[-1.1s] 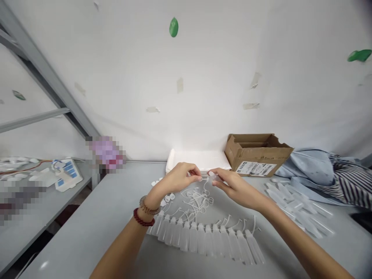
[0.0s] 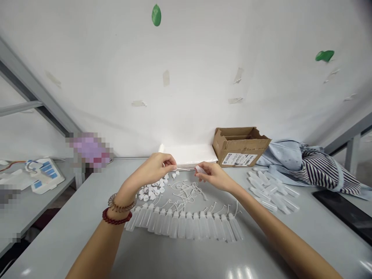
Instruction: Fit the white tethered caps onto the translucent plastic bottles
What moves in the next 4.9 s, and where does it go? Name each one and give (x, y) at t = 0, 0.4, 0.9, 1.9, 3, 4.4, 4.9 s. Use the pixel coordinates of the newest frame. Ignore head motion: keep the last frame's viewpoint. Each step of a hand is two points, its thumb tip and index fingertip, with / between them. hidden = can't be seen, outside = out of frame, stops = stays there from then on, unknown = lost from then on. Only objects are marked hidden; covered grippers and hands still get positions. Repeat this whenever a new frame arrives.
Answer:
translucent plastic bottle: (200, 170) (196, 169) (198, 168) (201, 165) (244, 228) stops
white cap tether: (185, 169) (187, 163) (192, 163) (206, 160) (248, 214) (240, 207) (241, 209)
left hand: (177, 166)/(176, 171) (182, 157)/(181, 160) (195, 161)/(194, 161) (198, 168)/(205, 162) (252, 244)/(243, 221) (249, 241)/(234, 217) (195, 182)/(197, 179)
right hand: (195, 174)/(196, 175) (192, 174)/(191, 170) (192, 174)/(191, 169) (197, 168)/(200, 167) (255, 210)/(255, 216) (249, 223)/(237, 219) (267, 204)/(262, 201)

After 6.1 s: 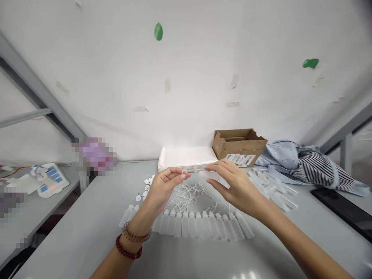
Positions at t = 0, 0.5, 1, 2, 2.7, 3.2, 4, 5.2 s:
translucent plastic bottle: (231, 188) (197, 174) (198, 174) (193, 180) (192, 178) (186, 182) (217, 202) (251, 225)
white cap tether: (184, 174) (183, 176) (181, 176) (183, 182) (197, 163) (196, 173) (223, 192) (255, 210)
left hand: (187, 173)/(184, 173) (183, 175)/(183, 176) (180, 174)/(181, 178) (185, 176)/(187, 180) (195, 192)/(188, 166) (191, 189)/(189, 171) (223, 215)/(219, 191) (260, 242)/(243, 213)
right hand: (210, 177)/(205, 172) (197, 176)/(192, 171) (197, 177)/(193, 171) (192, 184)/(182, 180) (193, 173)/(186, 171) (188, 179)/(182, 177) (220, 194)/(220, 193) (255, 204)/(258, 212)

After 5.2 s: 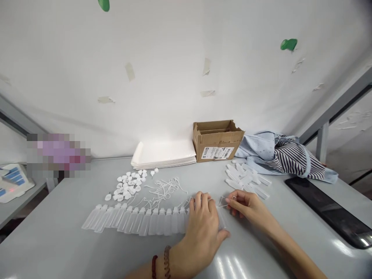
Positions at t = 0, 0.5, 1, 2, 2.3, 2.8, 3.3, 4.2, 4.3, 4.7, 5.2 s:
translucent plastic bottle: (234, 184) (234, 184) (234, 186) (219, 174) (182, 171) (178, 179) (181, 185) (167, 212) (166, 219) (165, 242) (134, 272)
white cap tether: hidden hidden (176, 182) (167, 174) (170, 169) (173, 173) (174, 184) (156, 216) (154, 220) (171, 223) (156, 244)
left hand: (228, 235)/(215, 207) (229, 235)/(218, 208) (175, 182)/(177, 180) (172, 165)/(172, 166) (169, 167)/(168, 163) (171, 173)/(175, 179) (178, 179)/(177, 184) (168, 212)/(169, 216) (162, 211)/(166, 220) (156, 259)/(160, 210) outside/(145, 256)
right hand: (223, 199)/(227, 206) (228, 193)/(229, 200) (238, 183)/(239, 188) (211, 175)/(211, 170) (179, 175)/(182, 168) (177, 182)/(176, 177) (182, 185)/(176, 178) (159, 221)/(164, 202) (156, 228)/(163, 207) (161, 232)/(164, 216) (142, 278)/(154, 244)

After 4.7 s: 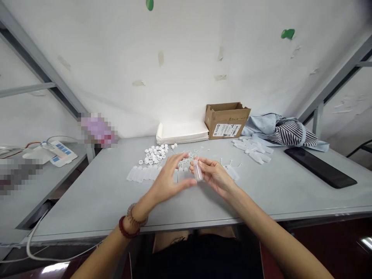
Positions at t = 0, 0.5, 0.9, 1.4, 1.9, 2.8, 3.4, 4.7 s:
translucent plastic bottle: (198, 172) (177, 194) (174, 198) (171, 197) stops
white cap tether: (201, 161) (190, 179) (184, 188) (178, 190) (182, 189) stops
left hand: (195, 177)/(191, 155) (177, 202)/(183, 184) (176, 208)/(179, 187) (174, 206)/(176, 187) (172, 207)/(174, 187) (200, 195)/(213, 191) (201, 192)/(216, 185) (170, 152)/(172, 155)
right hand: (196, 163)/(194, 160) (185, 191)/(187, 180) (191, 193)/(187, 188) (186, 195)/(183, 196) (211, 168)/(207, 165) (226, 198)/(216, 194) (223, 191)/(214, 188) (253, 154)/(257, 154)

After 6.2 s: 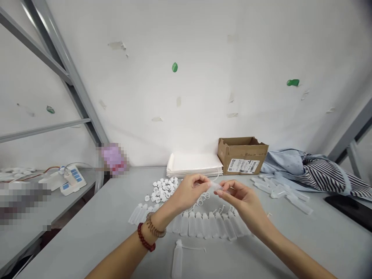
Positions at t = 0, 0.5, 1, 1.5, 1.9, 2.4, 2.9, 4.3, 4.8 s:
translucent plastic bottle: (177, 260) (177, 260) (177, 260) (177, 260) (177, 260) (177, 260) (177, 260) (169, 261) (170, 264)
translucent plastic bottle: (216, 187) (209, 198) (210, 204) (213, 211) (197, 239) (189, 263) (187, 266) (178, 259) (177, 262)
white cap tether: (214, 179) (214, 186) (219, 196) (228, 205) (212, 224) (196, 241) (193, 250) hidden hidden
left hand: (212, 183)/(212, 189) (207, 195)/(209, 196) (212, 203)/(214, 202) (217, 228)/(216, 199) (196, 249)/(201, 224) outside/(193, 247) outside/(192, 251) outside/(182, 248) outside/(180, 254)
right hand: (218, 192)/(226, 194) (209, 200)/(215, 200) (212, 208)/(215, 195) (212, 212)/(209, 202) (201, 232)/(197, 227) (200, 250)/(193, 255) (201, 249)/(197, 259) outside/(180, 269) (187, 277)/(179, 269)

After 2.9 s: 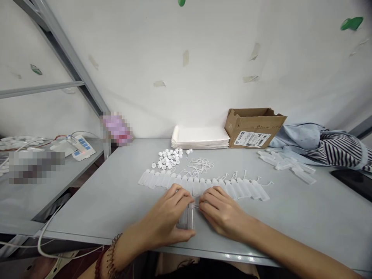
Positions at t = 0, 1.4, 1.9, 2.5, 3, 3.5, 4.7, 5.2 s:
translucent plastic bottle: (183, 219) (175, 213) (174, 214) (174, 213) (174, 215) (180, 215) (180, 213) (179, 212)
translucent plastic bottle: (191, 217) (184, 212) (183, 214) (185, 213) (185, 215) (191, 216) (190, 216) (195, 214)
left hand: (191, 232)/(196, 207) (187, 228)/(187, 204) (186, 229)/(185, 208) (187, 228)/(187, 207) (188, 231)/(189, 205) (183, 230)/(187, 208) (183, 226)/(181, 211) (181, 227)/(181, 209)
right hand: (204, 206)/(200, 212) (191, 228)/(185, 218) (192, 224)/(185, 218) (194, 225)/(185, 204) (194, 226)/(183, 206) (194, 228)/(183, 207) (191, 227)/(183, 209) (202, 226)/(203, 227)

